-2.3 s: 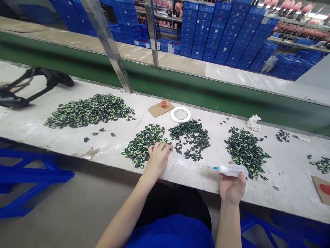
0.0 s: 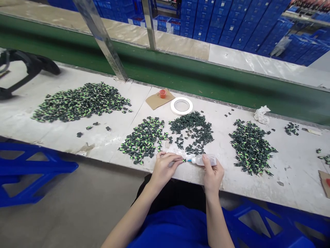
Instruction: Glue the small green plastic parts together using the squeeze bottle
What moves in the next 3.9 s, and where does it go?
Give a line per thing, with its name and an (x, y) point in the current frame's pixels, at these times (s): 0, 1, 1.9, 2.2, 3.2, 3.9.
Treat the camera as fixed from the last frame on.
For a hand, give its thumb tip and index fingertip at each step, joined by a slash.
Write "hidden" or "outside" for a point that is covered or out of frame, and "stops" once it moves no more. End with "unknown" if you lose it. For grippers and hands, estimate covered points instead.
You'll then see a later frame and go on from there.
translucent glue bottle with blue tip: (204, 161) (217, 162) (230, 156) stops
small black and lime plastic part: (184, 161) (184, 161) (184, 160) (184, 160) (188, 162) (191, 165)
small dark green plastic insert: hidden hidden hidden (184, 150) (189, 160) (191, 165)
left hand: (182, 159)/(182, 161) (182, 160)/(183, 160) (178, 146)/(181, 147) (179, 149)/(183, 153) (183, 161)/(186, 161) (188, 167)/(190, 165)
right hand: (204, 155)/(201, 159) (218, 160)/(215, 161) (221, 165)/(235, 165) (198, 161)/(195, 156) (189, 163)/(188, 161) (192, 169)/(194, 157)

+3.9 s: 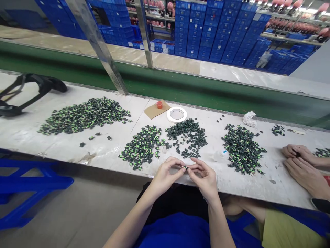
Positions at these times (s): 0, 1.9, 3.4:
translucent glue bottle with blue tip: (221, 155) (221, 155) (202, 163)
left hand: (184, 169)/(185, 167) (169, 149)/(171, 148) (183, 163)/(183, 163)

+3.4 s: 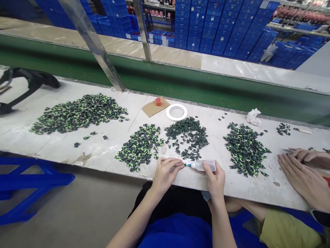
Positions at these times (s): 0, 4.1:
translucent glue bottle with blue tip: (203, 165) (219, 150)
small black and lime plastic part: (185, 165) (186, 156)
left hand: (182, 164)/(183, 164) (184, 157)/(187, 156)
right hand: (203, 161)/(204, 167) (194, 162)/(193, 158)

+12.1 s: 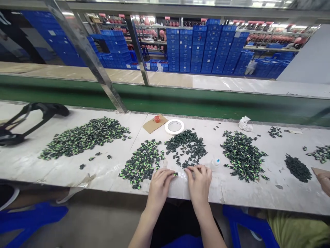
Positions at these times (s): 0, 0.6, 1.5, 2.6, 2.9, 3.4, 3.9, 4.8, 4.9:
translucent glue bottle with blue tip: (215, 164) (215, 164) (215, 164) (215, 164) (215, 164) (215, 164) (215, 164) (228, 172) (230, 172)
small black and lime plastic part: (176, 174) (178, 174) (184, 180) (182, 186) (181, 185) (191, 193) hidden hidden hidden
small dark green plastic insert: hidden (180, 172) (185, 180) (183, 186) (182, 184) (193, 194) hidden hidden hidden
left hand: (171, 174)/(175, 174) (174, 175)/(178, 172) (181, 181)/(185, 181) (181, 188)/(181, 184) (179, 188)/(177, 185) unknown
right hand: (187, 167)/(186, 169) (182, 172)/(180, 173) (185, 182)/(187, 172) (182, 189)/(189, 176) (178, 191)/(187, 177) (194, 199)/(200, 191) (232, 169)/(233, 161) (226, 173)/(228, 170) (228, 173)/(229, 169)

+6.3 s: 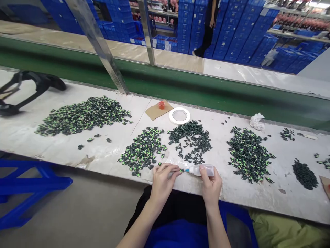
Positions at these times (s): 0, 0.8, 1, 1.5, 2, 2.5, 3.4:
translucent glue bottle with blue tip: (201, 169) (202, 170) (201, 170) (201, 171) (210, 166) (219, 164) (219, 164)
right hand: (201, 166)/(201, 172) (201, 166)/(201, 171) (200, 166)/(201, 172) (200, 166)/(201, 172) (209, 168)/(215, 169) (208, 167)/(222, 165) (184, 169)/(181, 169)

